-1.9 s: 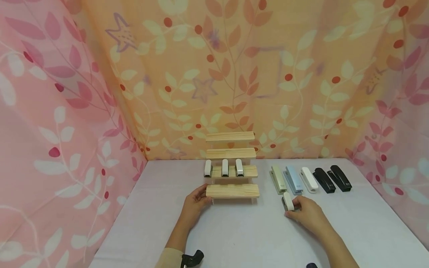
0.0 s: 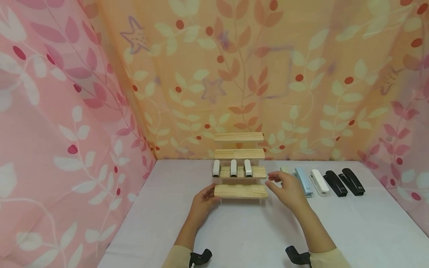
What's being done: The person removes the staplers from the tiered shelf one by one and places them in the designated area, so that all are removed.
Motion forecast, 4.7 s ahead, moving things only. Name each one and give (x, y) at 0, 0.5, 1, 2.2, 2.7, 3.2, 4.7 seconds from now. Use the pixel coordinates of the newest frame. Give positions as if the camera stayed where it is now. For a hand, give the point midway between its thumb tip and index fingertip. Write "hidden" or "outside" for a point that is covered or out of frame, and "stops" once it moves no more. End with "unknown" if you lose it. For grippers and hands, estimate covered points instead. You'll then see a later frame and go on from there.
small white stapler: (248, 168) (248, 168) (248, 168) (250, 168) (255, 169) (270, 171) (310, 181)
right hand: (267, 179) (252, 172) (247, 172) (250, 173) (256, 174) (272, 177) (314, 188)

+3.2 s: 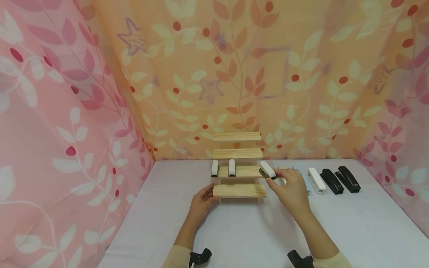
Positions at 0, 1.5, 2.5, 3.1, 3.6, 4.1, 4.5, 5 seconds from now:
small white stapler: (267, 170) (308, 179) (315, 187) (317, 194) (316, 197) (315, 199) (313, 201) (312, 203)
right hand: (270, 176) (311, 186) (318, 192) (319, 201) (317, 203) (317, 205) (316, 210) (315, 210)

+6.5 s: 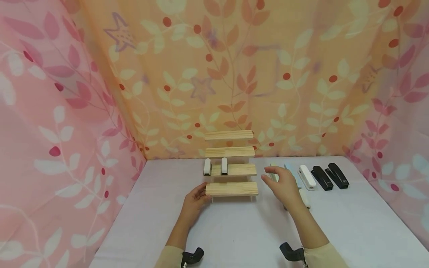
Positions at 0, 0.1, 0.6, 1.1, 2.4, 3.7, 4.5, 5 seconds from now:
small white stapler: (225, 166) (225, 166) (225, 166) (224, 166) (225, 166) (237, 164) (269, 166) (293, 171)
right hand: (264, 173) (258, 173) (236, 171) (227, 171) (223, 171) (240, 170) (274, 172) (299, 176)

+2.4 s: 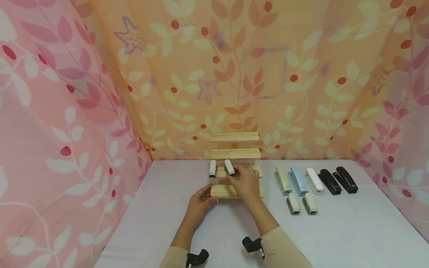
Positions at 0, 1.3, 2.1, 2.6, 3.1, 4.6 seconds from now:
small white stapler: (230, 167) (243, 166) (275, 169) (299, 174) (316, 179) (330, 193)
right hand: (228, 173) (246, 171) (280, 174) (305, 179) (323, 184) (335, 198)

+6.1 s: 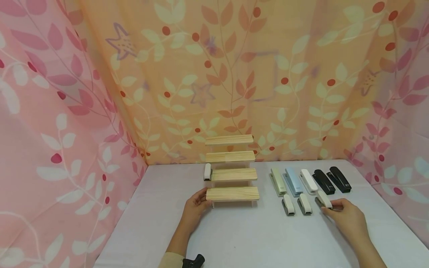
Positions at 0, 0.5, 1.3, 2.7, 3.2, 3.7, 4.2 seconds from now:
right hand: (328, 208) (327, 210) (326, 204) (253, 169) (224, 173) (210, 177) (206, 177)

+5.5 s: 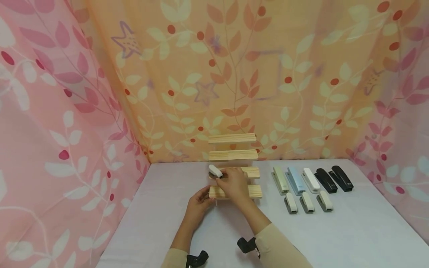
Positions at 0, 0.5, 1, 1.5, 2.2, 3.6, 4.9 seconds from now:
small white stapler: (215, 171) (228, 170) (254, 168) (287, 172) (328, 181) (347, 197) (344, 200)
right hand: (217, 177) (231, 175) (260, 173) (294, 178) (337, 187) (355, 203) (350, 208)

